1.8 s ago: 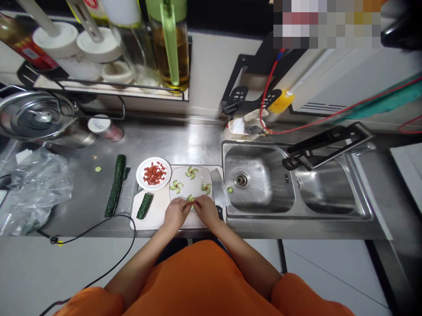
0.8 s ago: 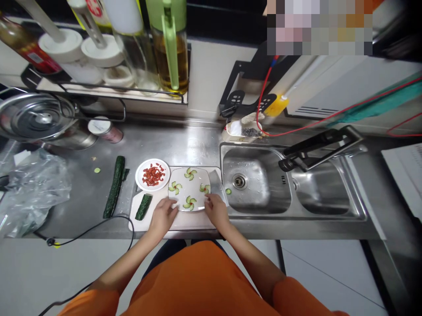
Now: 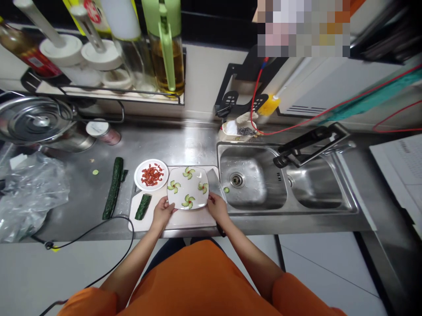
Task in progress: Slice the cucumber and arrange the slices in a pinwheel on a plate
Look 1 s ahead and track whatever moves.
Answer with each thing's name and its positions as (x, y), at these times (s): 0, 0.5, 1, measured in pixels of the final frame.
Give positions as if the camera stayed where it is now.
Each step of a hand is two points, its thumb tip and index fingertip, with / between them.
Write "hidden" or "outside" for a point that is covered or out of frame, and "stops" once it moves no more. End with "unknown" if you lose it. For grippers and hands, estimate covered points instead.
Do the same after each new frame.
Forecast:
left hand: (176, 202)/(173, 197) (174, 201)/(170, 196) (168, 208)/(166, 201)
right hand: (210, 200)/(204, 195) (206, 198)/(206, 191) (196, 203)/(199, 194)

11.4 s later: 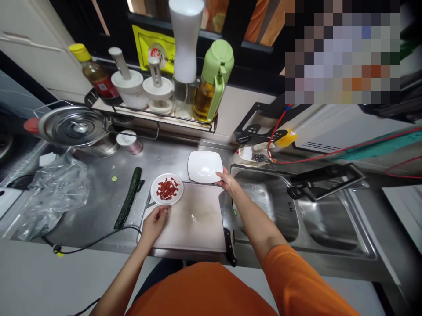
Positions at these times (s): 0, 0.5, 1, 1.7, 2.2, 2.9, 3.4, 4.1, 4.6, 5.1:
short cucumber piece: (155, 218) (156, 218) (185, 218) (196, 218) stops
black-handled kitchen knife: (228, 226) (228, 226) (225, 211) (208, 214) (206, 209) (208, 221) (208, 220) (206, 217) (204, 214) (201, 211)
left hand: (166, 210)/(167, 207) (156, 211)/(151, 207) (187, 221)/(187, 211) (199, 222)/(199, 210) (201, 223)/(203, 214) stops
right hand: (215, 173)/(217, 165) (210, 170)/(215, 167) (219, 219)/(221, 210) (218, 230)/(214, 221) (220, 229)/(212, 220) (227, 241)/(218, 232) (227, 241)/(218, 236) (224, 237)/(216, 232) (221, 232)/(213, 227) (217, 227)/(210, 224)

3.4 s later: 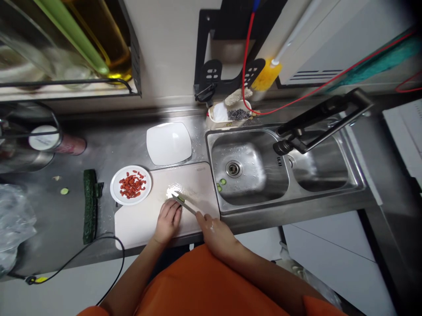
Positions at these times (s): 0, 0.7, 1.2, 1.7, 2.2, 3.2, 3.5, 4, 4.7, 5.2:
black-handled kitchen knife: (187, 205) (184, 202) (182, 199) (179, 196) (186, 203) (186, 203) (184, 201) (180, 197) (186, 204) (187, 204)
right hand: (208, 224)/(200, 219) (204, 220)/(197, 215) (201, 215)/(194, 211) (197, 209)/(191, 207) (208, 221)/(201, 216) (206, 220)/(200, 217) (203, 216)/(197, 213) (197, 210)/(191, 210) (208, 223)/(200, 219) (209, 224)/(201, 221)

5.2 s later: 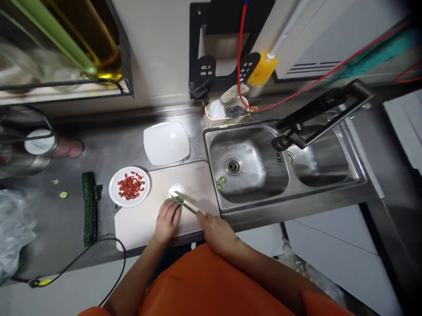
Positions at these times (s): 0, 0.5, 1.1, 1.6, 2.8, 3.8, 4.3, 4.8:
black-handled kitchen knife: (186, 204) (184, 201) (178, 196) (184, 190) (183, 201) (177, 196) (180, 193) (182, 202)
right hand: (208, 222)/(201, 220) (204, 217)/(197, 214) (196, 209)/(190, 208) (201, 207)/(194, 200) (202, 217)/(196, 215) (195, 209)/(189, 208) (199, 210)/(191, 201) (201, 217)/(195, 215)

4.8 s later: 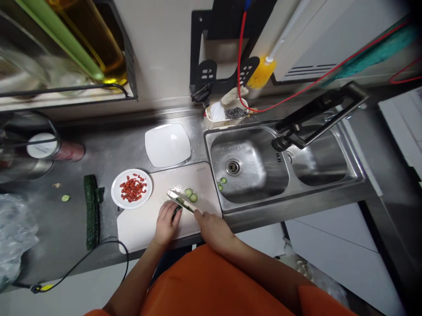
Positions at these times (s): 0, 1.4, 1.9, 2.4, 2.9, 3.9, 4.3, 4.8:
black-handled kitchen knife: (185, 203) (181, 200) (176, 196) (182, 196) (184, 203) (181, 201) (177, 197) (184, 191)
right hand: (204, 218)/(198, 216) (199, 214)/(194, 212) (193, 209)/(188, 206) (203, 213)/(195, 206) (204, 219)/(198, 215) (199, 215)/(193, 212) (195, 211)/(189, 207) (202, 209)/(194, 201)

